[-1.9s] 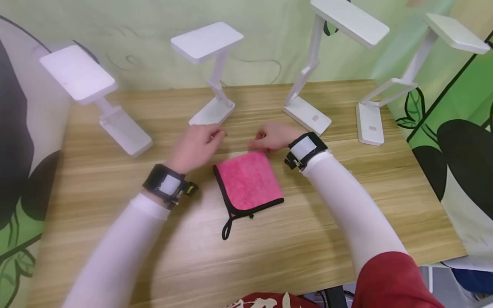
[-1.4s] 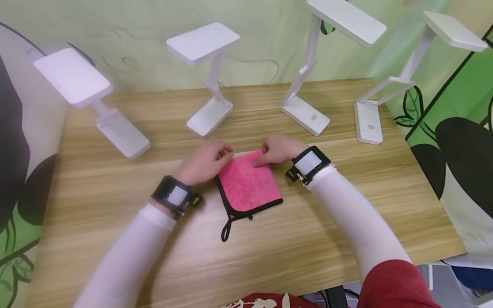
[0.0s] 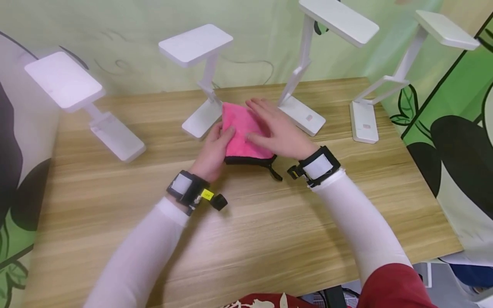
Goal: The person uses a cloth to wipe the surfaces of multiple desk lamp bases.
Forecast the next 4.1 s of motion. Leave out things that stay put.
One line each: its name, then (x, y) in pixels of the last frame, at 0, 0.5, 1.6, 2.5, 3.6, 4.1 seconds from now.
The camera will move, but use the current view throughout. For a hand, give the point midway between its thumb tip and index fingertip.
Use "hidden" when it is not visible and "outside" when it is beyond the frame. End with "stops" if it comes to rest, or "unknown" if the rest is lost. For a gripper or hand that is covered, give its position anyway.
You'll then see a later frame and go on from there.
pink cloth with black trim: (245, 133) (239, 127) (267, 120) (265, 119) (255, 118) (169, 161)
white folding desk lamp: (86, 104) (86, 104) (86, 104) (87, 105) (140, 123) (139, 123)
left hand: (232, 125) (233, 120) (94, 133) (117, 117) (166, 131) (168, 134)
right hand: (242, 123) (248, 134) (264, 112) (264, 115) (255, 117) (181, 163)

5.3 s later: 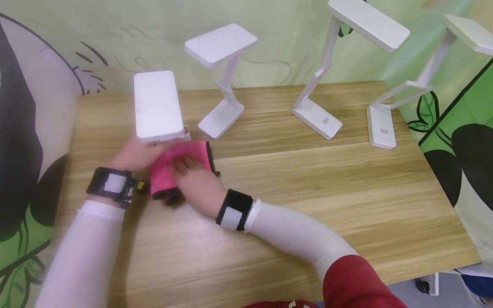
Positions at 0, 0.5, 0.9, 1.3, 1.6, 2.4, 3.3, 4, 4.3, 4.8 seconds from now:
pink cloth with black trim: (171, 167) (167, 163) (176, 175) (167, 166) (177, 160) (163, 169) (170, 177) (172, 165) (179, 173) (165, 168)
right hand: (179, 169) (176, 156) (184, 179) (177, 158) (185, 161) (174, 161) (177, 182) (181, 158) (186, 176) (175, 159)

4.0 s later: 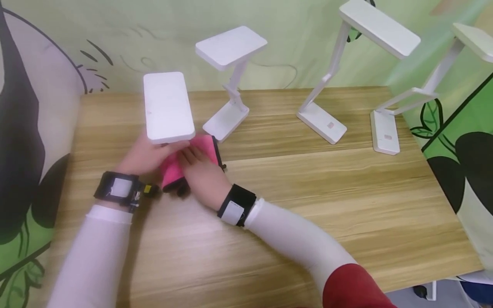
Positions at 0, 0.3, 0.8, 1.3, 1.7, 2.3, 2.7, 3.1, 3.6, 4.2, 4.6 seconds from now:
pink cloth with black trim: (176, 167) (183, 175) (169, 169) (181, 177) (167, 174) (182, 177) (169, 172) (182, 168) (168, 177) (184, 168) (177, 178)
right hand: (185, 160) (189, 178) (179, 160) (188, 180) (177, 165) (189, 177) (180, 163) (191, 164) (179, 170) (194, 164) (186, 180)

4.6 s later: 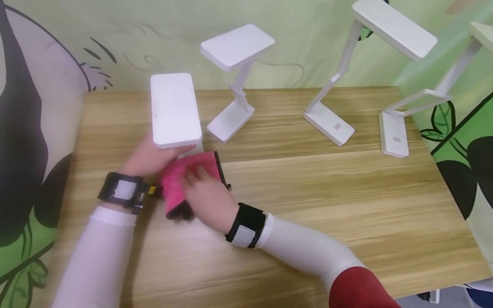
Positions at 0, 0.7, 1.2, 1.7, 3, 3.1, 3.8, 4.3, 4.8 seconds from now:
pink cloth with black trim: (181, 178) (184, 168) (175, 181) (182, 166) (191, 167) (190, 177) (176, 170) (188, 176) (174, 173)
right hand: (189, 180) (192, 162) (182, 181) (189, 159) (199, 167) (199, 176) (185, 160) (197, 175) (183, 165)

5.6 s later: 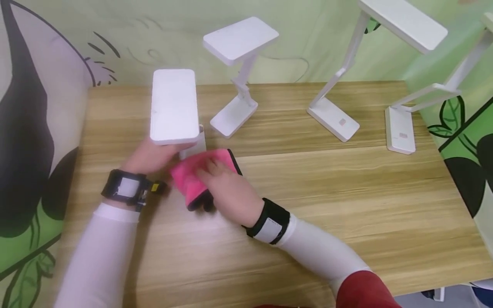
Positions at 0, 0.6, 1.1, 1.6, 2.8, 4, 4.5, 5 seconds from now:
pink cloth with black trim: (194, 175) (218, 153) (223, 149) (226, 150) (258, 137) (268, 131) (240, 152) (233, 136)
white folding desk lamp: (177, 125) (149, 105) (125, 80) (124, 76) stops
white folding desk lamp: (241, 79) (241, 79) (241, 79) (241, 79) (241, 79) (238, 95) stops
left hand: (197, 135) (175, 116) (146, 94) (145, 92) (224, 92) (245, 109) stops
right hand: (205, 175) (233, 152) (238, 148) (239, 148) (266, 136) (278, 130) (240, 159) (230, 142)

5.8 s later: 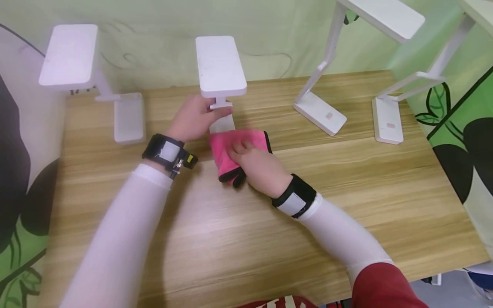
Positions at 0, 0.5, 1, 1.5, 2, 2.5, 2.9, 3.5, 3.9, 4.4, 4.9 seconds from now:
pink cloth with black trim: (233, 149) (214, 146) (221, 136) (233, 153) (213, 147) (220, 134) (237, 145) (213, 146) (221, 134) (233, 152) (212, 158)
right hand: (232, 155) (217, 153) (222, 137) (234, 159) (213, 152) (224, 138) (240, 150) (214, 149) (222, 136) (234, 156) (213, 160)

